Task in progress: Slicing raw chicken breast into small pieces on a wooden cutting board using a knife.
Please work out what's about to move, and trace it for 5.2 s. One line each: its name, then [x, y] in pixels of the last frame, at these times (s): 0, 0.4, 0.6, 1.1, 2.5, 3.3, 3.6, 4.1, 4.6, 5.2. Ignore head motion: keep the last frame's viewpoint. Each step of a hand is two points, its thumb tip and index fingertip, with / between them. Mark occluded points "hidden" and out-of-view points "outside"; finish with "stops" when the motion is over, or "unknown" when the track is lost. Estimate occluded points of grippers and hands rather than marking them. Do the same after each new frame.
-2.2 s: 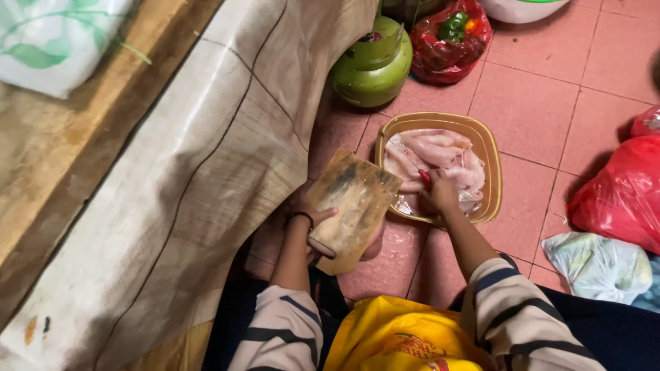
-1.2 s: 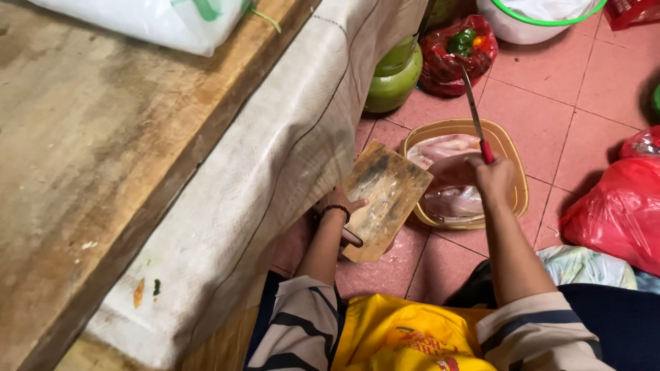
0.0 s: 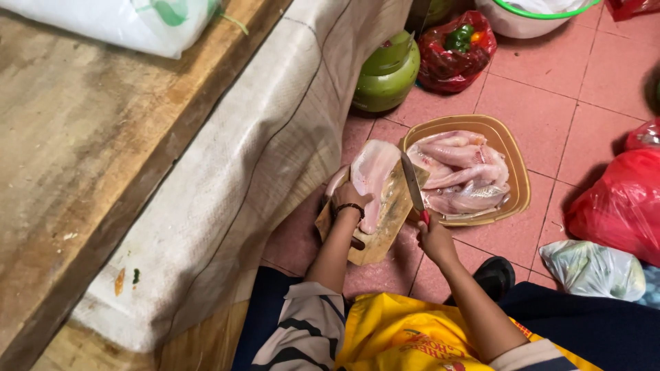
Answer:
red-handled knife: [415, 190] [416, 187] [442, 161] [512, 110] [390, 194] [387, 201] [389, 205] [422, 243] [407, 237] [410, 245]
wooden cutting board: [377, 211] [367, 201] stops
raw chicken fillet: [371, 182] [378, 175] [392, 177] [417, 197] [378, 190] [382, 188] [380, 191] [384, 189] [339, 206] [339, 206]
raw chicken fillet half: hidden hidden hidden hidden hidden hidden hidden hidden [399, 174] [452, 175]
left hand: [371, 196]/[351, 189] [380, 183]/[369, 168] [393, 179]/[382, 170] [341, 170]/[360, 164] [380, 203]/[374, 189] [379, 202]/[373, 189] [378, 201]/[371, 189] [345, 181]/[331, 184] [386, 192]/[379, 173] [436, 178]/[443, 162]
right hand: [419, 224]/[421, 225] [420, 214]/[417, 216] [408, 196]/[417, 191] [449, 182]/[460, 155] [409, 226]/[415, 226] [407, 228]/[415, 228] [409, 234]/[416, 232] [445, 277]/[455, 277] [428, 267]/[437, 265] [423, 267]/[433, 266]

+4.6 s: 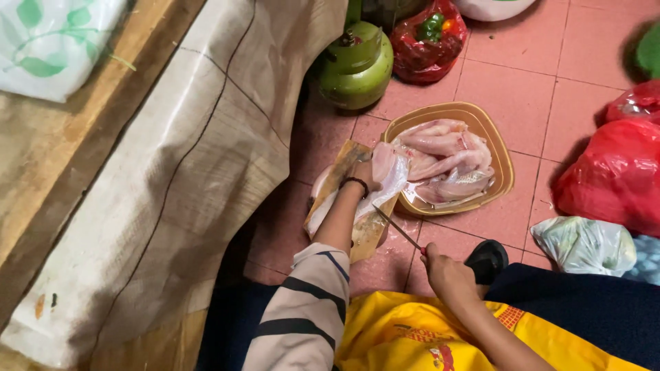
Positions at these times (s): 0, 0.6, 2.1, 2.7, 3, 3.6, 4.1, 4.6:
red-handled knife: [400, 232] [404, 239] [397, 204] [392, 204] [377, 183] [391, 194] [393, 192] [396, 199]
raw chicken fillet: [332, 210] [332, 210] [353, 200] [345, 201] [344, 201] [345, 198] [350, 197] [353, 198]
raw chicken fillet half: [389, 170] [440, 165] [424, 174] stops
left hand: [377, 190]/[368, 171] [423, 170]/[428, 154] [343, 204]/[324, 198] [379, 194]/[371, 183] [379, 194]/[371, 183] [373, 197]/[366, 180] [373, 198]/[378, 187] [381, 197]/[383, 187]
right hand: [423, 259]/[433, 256] [418, 260]/[429, 258] [419, 235]/[423, 235] [412, 237]/[417, 235] [396, 211]/[401, 213] [410, 221]/[416, 221] [410, 222]/[417, 221] [415, 229]/[420, 232]

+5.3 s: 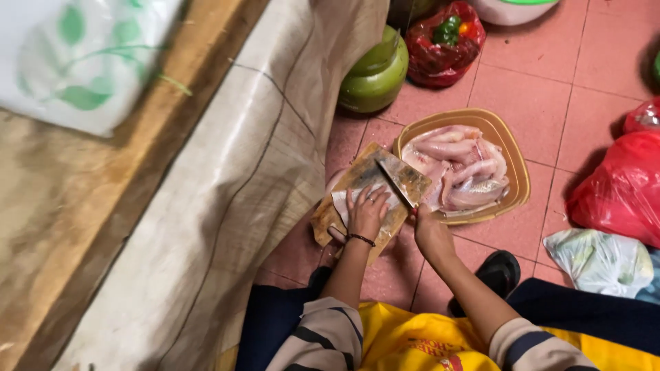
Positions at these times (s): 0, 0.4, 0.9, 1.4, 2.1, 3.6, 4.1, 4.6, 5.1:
red-handled knife: [397, 188] [400, 202] [406, 218] [401, 209] [401, 213] [395, 210] [382, 200] [381, 210] [407, 237]
wooden cutting board: [372, 201] [372, 201] [372, 201] [372, 201] [372, 201] [372, 201] [372, 201] [369, 212] [398, 236]
raw chicken fillet: [361, 204] [359, 202] [361, 205] [360, 205] [360, 207] [357, 208] [359, 208] [428, 227] [428, 227]
pink round bowl: [366, 208] [366, 208] [366, 208] [366, 208] [366, 208] [366, 208] [366, 208] [358, 221] [370, 236]
left hand: [388, 205]/[389, 195] [388, 205]/[388, 196] [387, 206]/[387, 198] [383, 205]/[384, 197] [384, 205]/[383, 197] [379, 209]/[375, 201] [377, 207]/[373, 200] [341, 195]/[315, 175] [362, 223]/[340, 207]
right hand: [411, 216]/[419, 217] [417, 231]/[425, 234] [423, 253]/[430, 249] [420, 240]/[426, 242] [418, 245]/[425, 244] [416, 243]/[422, 245] [399, 230]/[407, 229] [397, 241]/[402, 240] [429, 270]/[433, 266]

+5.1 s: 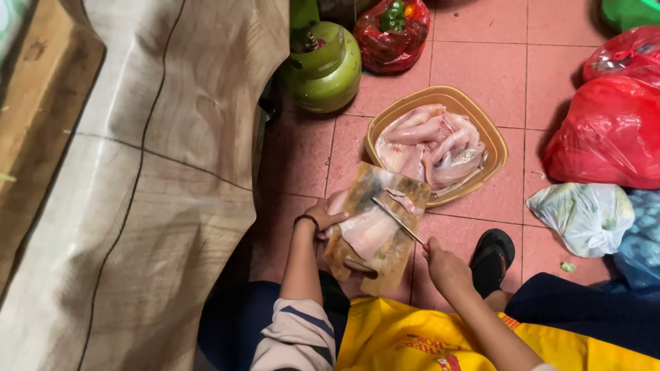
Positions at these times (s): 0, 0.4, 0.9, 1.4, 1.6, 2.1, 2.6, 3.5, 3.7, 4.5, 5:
red-handled knife: [400, 224] [434, 230] [434, 233] [421, 232] [421, 224] [414, 200] [416, 194] [414, 199] [416, 200] [412, 198] [412, 190]
wooden cutting board: [377, 228] [413, 223] [415, 217] [415, 217] [401, 221] [401, 208] [397, 193] stops
tan plastic basin of chicken: [436, 145] [436, 145] [444, 131] [417, 122] [410, 97] stops
raw chicken fillet: [369, 231] [369, 231] [369, 231] [369, 231] [369, 231] [369, 231] [391, 197] [388, 179] [388, 174] [384, 183] [381, 181]
pink round bowl: [361, 231] [393, 228] [388, 232] [383, 235] [383, 232] [389, 213] [400, 195] stops
left hand: [353, 219]/[331, 208] [370, 190]/[358, 208] [376, 160]/[368, 157] [343, 177]/[337, 162] [333, 208]/[328, 204] [328, 201]/[353, 219] [409, 203]/[405, 189] [406, 196]/[403, 193] [406, 197]/[403, 193] [401, 197]/[399, 194] [400, 200]/[398, 193]
right hand: [427, 253]/[431, 248] [459, 264]/[464, 264] [459, 262]/[464, 265] [446, 264]/[452, 264] [444, 256]/[449, 255] [435, 225]/[437, 227] [429, 227]/[435, 228] [430, 230]/[436, 234] [433, 232]/[439, 237] [425, 231]/[432, 232] [423, 223]/[431, 226]

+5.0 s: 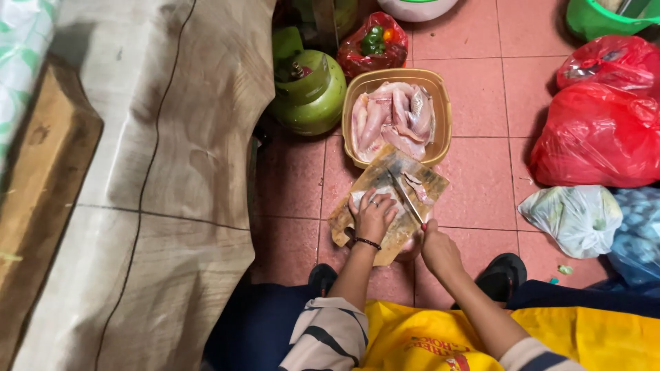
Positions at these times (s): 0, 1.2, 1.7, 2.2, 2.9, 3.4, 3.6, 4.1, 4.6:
red-handled knife: [407, 200] [409, 209] [407, 202] [401, 200] [410, 216] [419, 228] [423, 239] [411, 218] [413, 224]
right hand: [421, 233]/[429, 235] [422, 241]/[429, 244] [421, 234]/[429, 235] [414, 233]/[422, 234] [423, 247]/[431, 248] [437, 268]/[444, 266] [442, 281]/[449, 280] [429, 252]/[434, 254] [430, 259]/[433, 259]

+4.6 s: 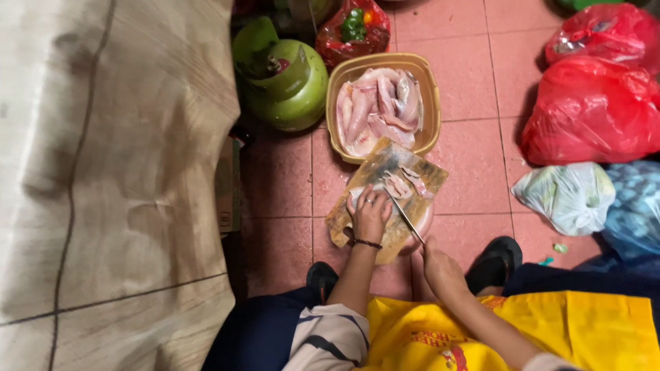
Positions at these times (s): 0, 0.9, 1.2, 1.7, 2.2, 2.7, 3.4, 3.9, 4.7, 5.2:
red-handled knife: [405, 217] [404, 210] [385, 189] [392, 198] [401, 210] [396, 206] [402, 212] [401, 209] [402, 213] [386, 195]
right hand: [424, 253]/[428, 251] [423, 246]/[429, 246] [402, 219]/[408, 219] [408, 229]/[412, 228] [419, 243]/[424, 243] [412, 236]/[418, 237] [423, 246]/[428, 245] [421, 247]/[428, 244] [421, 249]/[432, 249] [403, 225]/[407, 227]

